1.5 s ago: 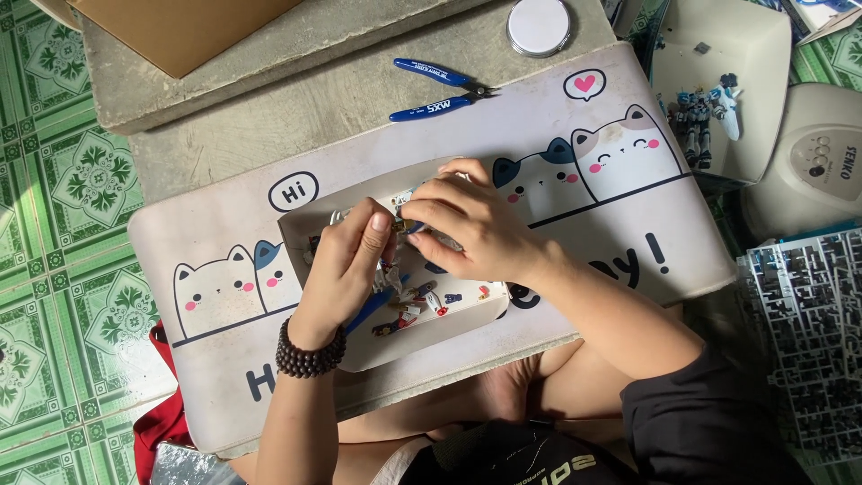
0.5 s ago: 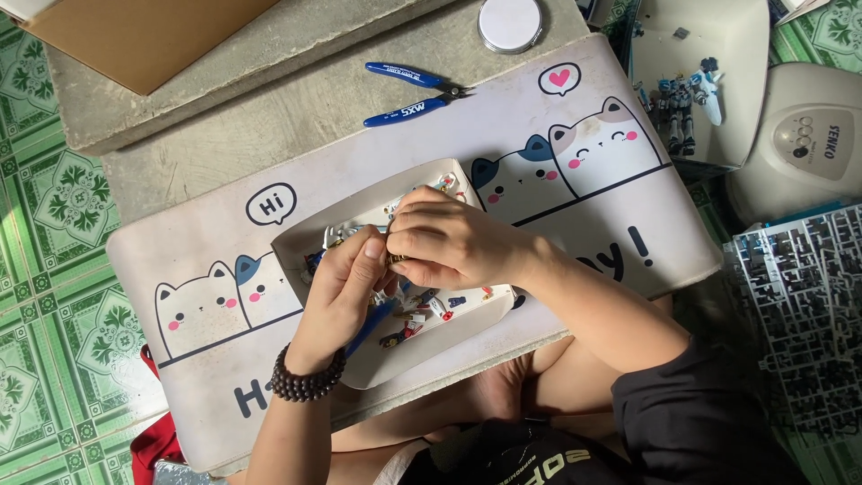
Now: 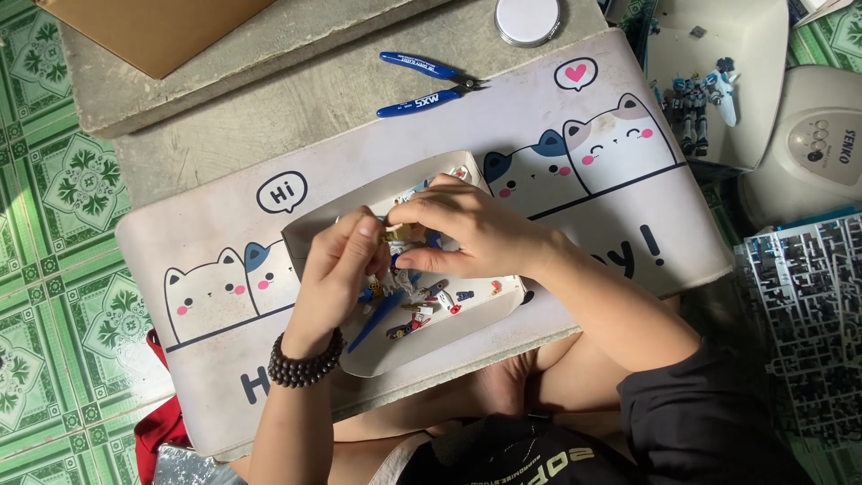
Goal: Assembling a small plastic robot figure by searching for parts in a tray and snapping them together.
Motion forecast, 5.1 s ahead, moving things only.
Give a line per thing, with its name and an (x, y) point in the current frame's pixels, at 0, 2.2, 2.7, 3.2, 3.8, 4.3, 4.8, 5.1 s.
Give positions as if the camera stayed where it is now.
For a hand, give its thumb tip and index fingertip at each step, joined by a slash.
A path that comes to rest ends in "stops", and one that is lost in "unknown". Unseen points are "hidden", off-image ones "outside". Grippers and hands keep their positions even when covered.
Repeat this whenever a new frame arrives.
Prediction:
small gold joint piece: (397, 233) hidden (484, 249) (507, 263) (530, 272) (547, 284) (513, 267) (484, 218)
left hand: (365, 220)/(377, 261) outside unknown
right hand: (397, 256)/(384, 225) (566, 410)/(564, 402) (475, 266)/(471, 249) (494, 273)/(492, 270) (527, 282)/(526, 267) (539, 291)/(539, 278) (503, 275)/(500, 264) (395, 114)/(397, 113)

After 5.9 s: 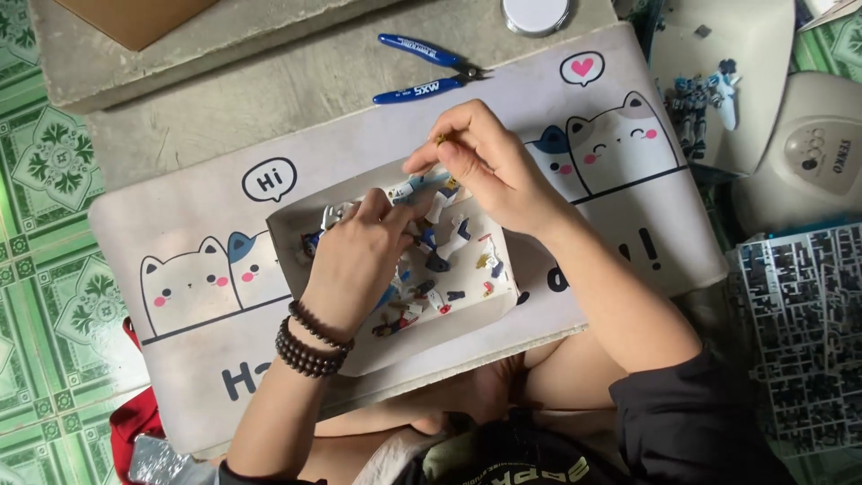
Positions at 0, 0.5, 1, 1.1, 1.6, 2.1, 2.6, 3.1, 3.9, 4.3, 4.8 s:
small gold joint piece: (442, 139) (421, 167) (434, 154) (436, 151) (450, 136) (451, 143) (406, 201) (406, 215) (418, 202) stops
white and navy robot limb piece: (438, 247) (438, 247) (438, 247) (438, 247) (432, 231) (425, 211) (394, 218) (398, 212) stops
left hand: (408, 240)/(410, 213) (414, 246)/(410, 238) (425, 242)/(424, 237) (427, 243)/(430, 241) (473, 234)/(441, 236) (449, 244)/(413, 240) (409, 228)/(408, 201) (408, 221)/(410, 200) (419, 230)/(405, 223) (415, 232)/(411, 230) (402, 228)/(401, 235)
right hand: (438, 146)/(427, 145) (422, 161)/(410, 144) (436, 149)/(419, 154) (435, 150)/(417, 155) (443, 142)/(431, 129) (446, 154)/(440, 133) (411, 200)/(406, 185) (408, 210)/(405, 205) (419, 191)/(416, 187) (414, 199)/(418, 194) (428, 196)/(420, 181)

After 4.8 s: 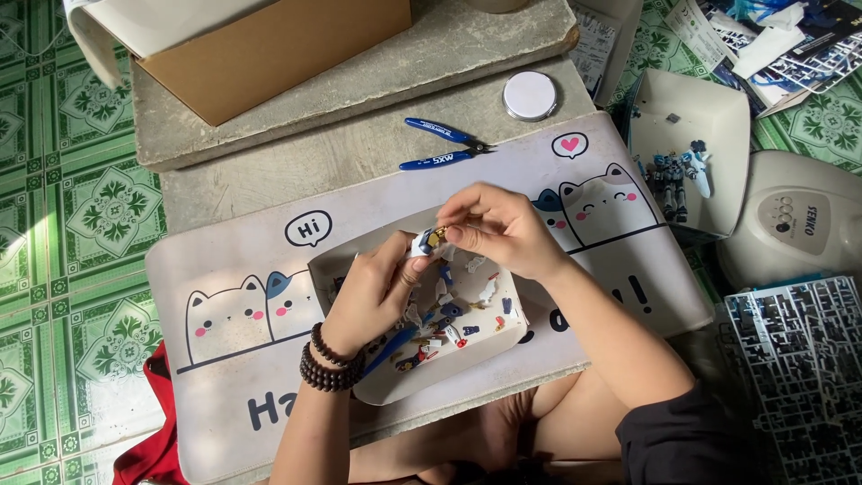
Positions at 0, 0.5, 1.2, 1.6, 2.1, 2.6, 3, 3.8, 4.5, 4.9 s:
small gold joint piece: (436, 237) (438, 238) (438, 241) (427, 229) (434, 240) (435, 243) (431, 251) (418, 237) (425, 238) (432, 236)
left hand: (425, 259)/(423, 268) (428, 256)/(422, 258) (428, 256)/(424, 261) (405, 244)/(429, 275) (396, 249)/(416, 291) (391, 252)/(414, 286) (411, 259)/(411, 256) (403, 243)/(403, 241) (404, 244)/(414, 239) (398, 245)/(409, 235)
right hand: (448, 233)/(442, 222) (444, 230)/(446, 251) (441, 231)/(449, 256) (443, 226)/(434, 231) (443, 231)/(432, 233) (437, 239)/(429, 234) (428, 247)/(435, 244) (429, 228)/(423, 235) (435, 232)/(426, 227) (445, 234)/(438, 230)

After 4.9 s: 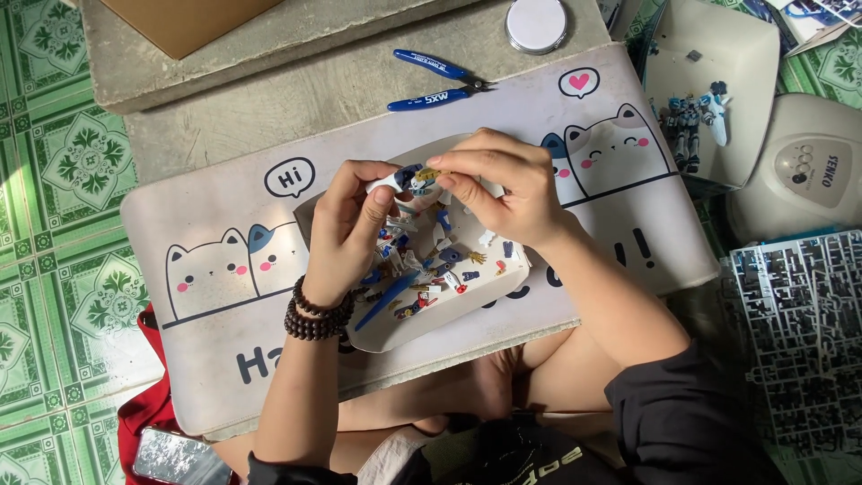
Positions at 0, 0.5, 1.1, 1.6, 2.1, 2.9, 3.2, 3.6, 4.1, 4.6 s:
small gold joint piece: (424, 176) (419, 188) (415, 196) (418, 200) (418, 203) (423, 204) (423, 204) (420, 206) (420, 197) (422, 196)
white and navy robot limb piece: (396, 181) (399, 188) (392, 195) (389, 203) (389, 204) (395, 205) (394, 206) (393, 206) (396, 198) (404, 193)
left hand: (387, 187)/(400, 176) (395, 194)/(406, 186) (390, 201)/(401, 189) (401, 209)/(406, 189) (404, 207)/(413, 192) (395, 208)/(410, 190) (394, 209)/(410, 191) (395, 208)/(413, 191) (400, 204)/(410, 188) (408, 196)/(414, 182)
right hand: (439, 173)/(430, 169) (430, 180)/(423, 185) (428, 206)/(411, 189) (432, 199)/(400, 187) (433, 200)/(401, 194) (445, 198)/(434, 194) (448, 193)/(437, 192) (440, 200)/(432, 197) (431, 188)/(431, 195) (423, 183)/(428, 200)

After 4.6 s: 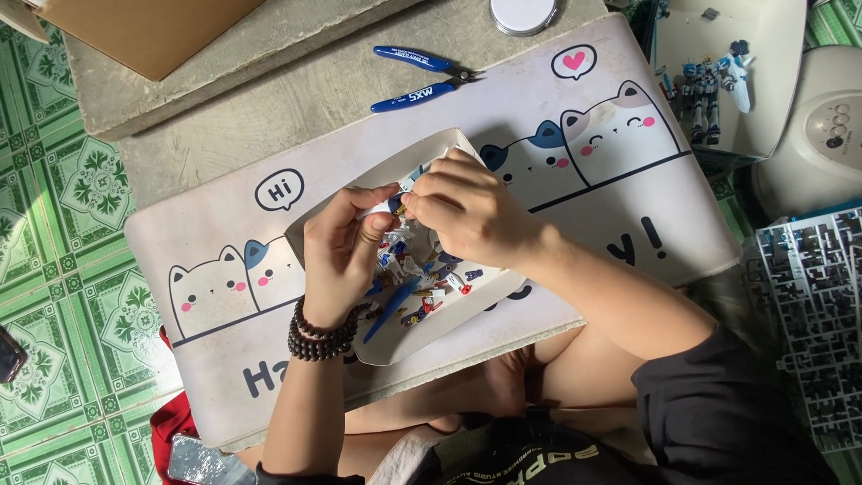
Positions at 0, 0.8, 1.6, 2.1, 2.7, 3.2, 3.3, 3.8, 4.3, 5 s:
small gold joint piece: (403, 209) (393, 182) (390, 180) (391, 190) (391, 195) (382, 189) (371, 180) (331, 163) (326, 161) (362, 167)
white and navy robot limb piece: (384, 207) (382, 198) (386, 199) (393, 217) (396, 222) (393, 219) (390, 208) (350, 185) (344, 182) (366, 183)
left hand: (387, 211)/(394, 194) (394, 212)/(376, 183) (390, 210)/(385, 181) (383, 215)/(374, 172) (390, 219)/(380, 175) (388, 220)/(375, 174) (386, 216)/(365, 172) (359, 194)/(319, 147) (354, 187)/(316, 144) (382, 195)/(363, 170)
right hand: (402, 196)/(409, 214) (404, 187)/(395, 186) (398, 208)/(374, 157) (383, 236)/(371, 161) (388, 243)/(372, 176) (386, 262)/(363, 166) (384, 268)/(361, 148) (413, 231)/(413, 228) (410, 268)/(405, 256) (420, 180)/(413, 160)

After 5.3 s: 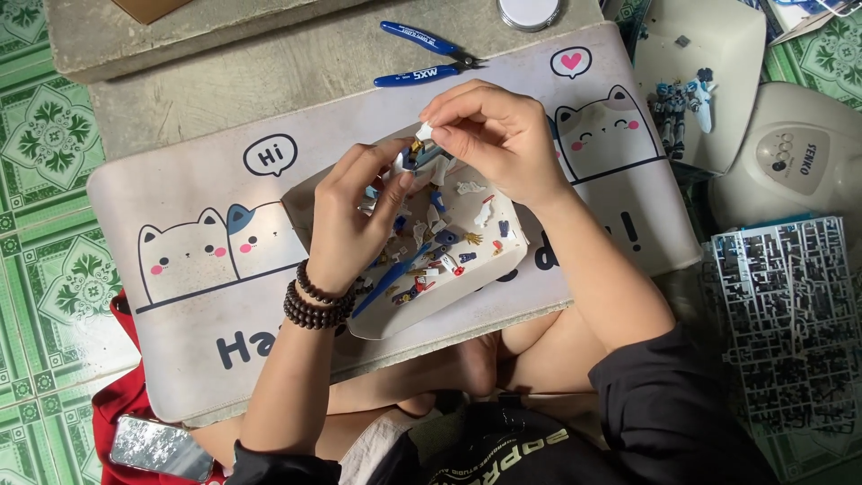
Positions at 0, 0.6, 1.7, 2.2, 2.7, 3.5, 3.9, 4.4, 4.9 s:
small white armor piece: (424, 132) (434, 134) (427, 138) (425, 142) (444, 111) (430, 139) (430, 135) (430, 138) (431, 144)
right hand: (437, 139)/(436, 131) (437, 149)/(435, 94) (431, 151)/(429, 114) (424, 143)/(422, 126) (447, 114)/(437, 96) (434, 152)/(426, 135) (435, 157)/(429, 104) (439, 155)/(432, 94) (438, 160)/(429, 106)

